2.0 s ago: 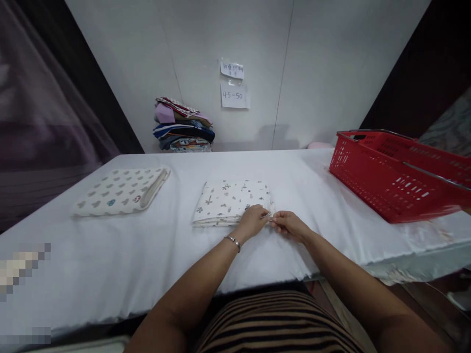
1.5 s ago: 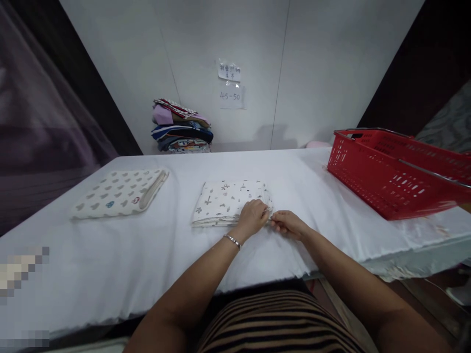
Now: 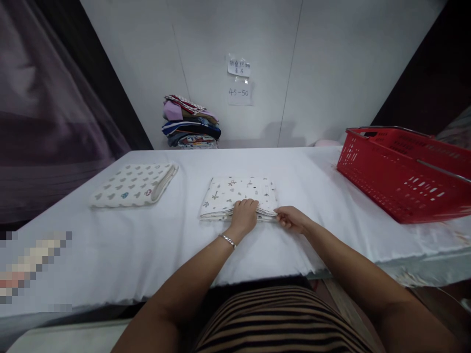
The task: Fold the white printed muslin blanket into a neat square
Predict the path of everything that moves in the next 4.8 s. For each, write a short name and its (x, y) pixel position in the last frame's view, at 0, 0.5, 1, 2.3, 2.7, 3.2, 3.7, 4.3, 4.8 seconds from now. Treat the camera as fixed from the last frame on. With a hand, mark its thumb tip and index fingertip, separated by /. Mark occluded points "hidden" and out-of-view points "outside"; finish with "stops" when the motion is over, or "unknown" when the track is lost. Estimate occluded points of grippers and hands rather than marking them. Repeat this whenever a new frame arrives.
left hand: (253, 212)/(259, 206) (228, 211)/(236, 207) (215, 215)/(218, 206) (206, 215)/(216, 206) (200, 215)/(206, 210) (201, 216)/(208, 209) (234, 204)/(228, 193) (232, 194)/(225, 186) (217, 189)/(210, 190)
right hand: (275, 209)/(278, 213) (273, 215)/(279, 219) (274, 214)/(280, 219) (274, 213)/(280, 220) (272, 215)/(280, 221) (274, 216)/(279, 221) (252, 208)/(253, 195) (251, 189)/(258, 180) (265, 198)/(272, 186)

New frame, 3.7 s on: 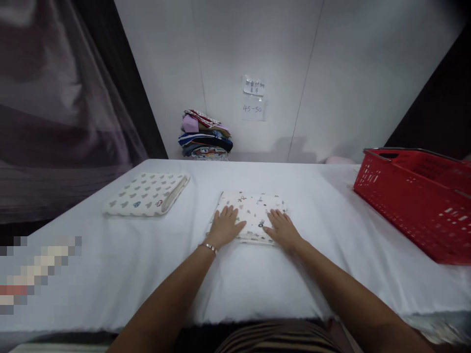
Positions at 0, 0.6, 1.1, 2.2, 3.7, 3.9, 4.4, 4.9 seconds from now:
left hand: (245, 222)/(239, 209) (242, 210)/(235, 200) (228, 204)/(220, 204) (239, 230)/(239, 217) (247, 235)/(247, 233) (247, 238)/(248, 232) (244, 236)/(248, 233) (243, 237)/(248, 227)
right hand: (263, 228)/(265, 214) (263, 206)/(269, 197) (277, 218)/(284, 204) (261, 237)/(257, 221) (261, 234)/(254, 230) (261, 236)/(254, 232) (276, 224)/(270, 219) (285, 217)/(285, 212)

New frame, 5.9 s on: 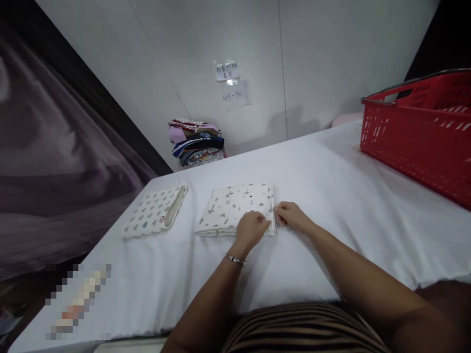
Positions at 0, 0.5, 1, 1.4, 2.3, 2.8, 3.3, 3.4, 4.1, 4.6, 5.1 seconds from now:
left hand: (268, 222)/(265, 221) (266, 226)/(264, 225) (263, 223)/(264, 230) (270, 229)/(268, 227) (272, 230)/(270, 228) (269, 226)/(269, 227) (271, 228)/(271, 231) (272, 230)/(272, 232) (273, 232)/(271, 230) (269, 228)/(269, 230) (269, 231)/(270, 231)
right hand: (274, 210)/(279, 215) (271, 219)/(275, 222) (272, 220)/(274, 223) (271, 219)/(274, 221) (268, 219)/(276, 223) (270, 219)/(275, 223) (274, 225)/(280, 228) (275, 226)/(280, 228) stops

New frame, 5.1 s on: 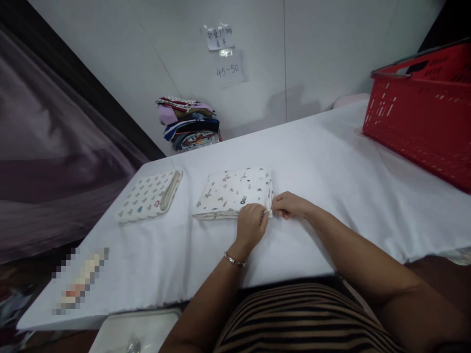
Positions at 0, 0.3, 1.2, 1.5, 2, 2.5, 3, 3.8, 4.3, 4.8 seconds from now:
white printed muslin blanket: (235, 193) (234, 192) (235, 194) (233, 194) (232, 195) (232, 195) (234, 194) (258, 195) (251, 182) (243, 182)
left hand: (266, 213)/(267, 213) (268, 215)/(266, 213) (267, 216)/(267, 213) (269, 218)/(267, 214) (265, 219)/(267, 218) (267, 219)/(268, 215) (258, 220)/(265, 220) (225, 188)/(218, 190) (225, 175)/(215, 172) (224, 199)/(223, 199)
right hand: (274, 210)/(277, 212) (272, 209)/(276, 211) (273, 212)/(277, 213) (273, 211)/(276, 212) (271, 198)/(274, 205) (268, 184)/(271, 187) (264, 174)/(264, 170) (255, 169)/(260, 161) (254, 159)/(261, 152) (260, 184)/(256, 182)

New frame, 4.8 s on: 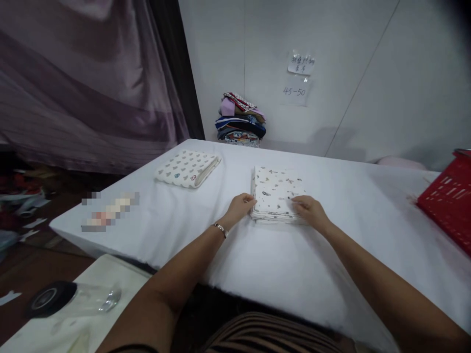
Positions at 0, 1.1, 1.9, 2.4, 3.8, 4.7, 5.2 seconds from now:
left hand: (255, 201)/(254, 201) (254, 209)/(252, 209) (254, 210)/(253, 209) (255, 211)/(254, 210) (253, 214)/(254, 209) (251, 213)/(253, 207) (253, 213)/(251, 215)
right hand: (295, 203)/(291, 200) (262, 209)/(263, 216) (260, 209)/(261, 214) (260, 214)/(259, 216) (260, 212)/(262, 216) (259, 215)/(261, 214) (262, 210)/(266, 211)

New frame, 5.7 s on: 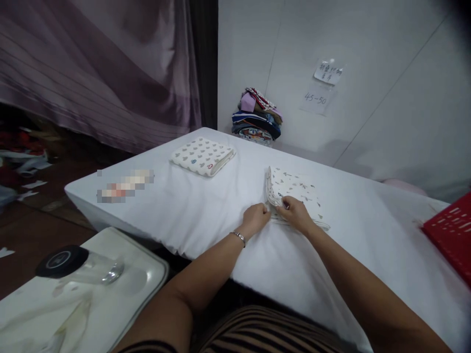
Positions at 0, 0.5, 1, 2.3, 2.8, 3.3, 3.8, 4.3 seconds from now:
left hand: (269, 213)/(266, 216) (268, 210)/(268, 207) (267, 208)/(269, 203) (272, 211)/(266, 204) (269, 207)/(262, 201) (269, 204)/(263, 203) (270, 203)/(264, 203) (273, 206)/(267, 205)
right hand: (278, 207)/(282, 208) (277, 209)/(280, 210) (277, 213)/(276, 208) (281, 208)/(278, 206) (275, 213)/(273, 211) (283, 218)/(276, 205) (321, 235)/(317, 219) (323, 230)/(318, 218)

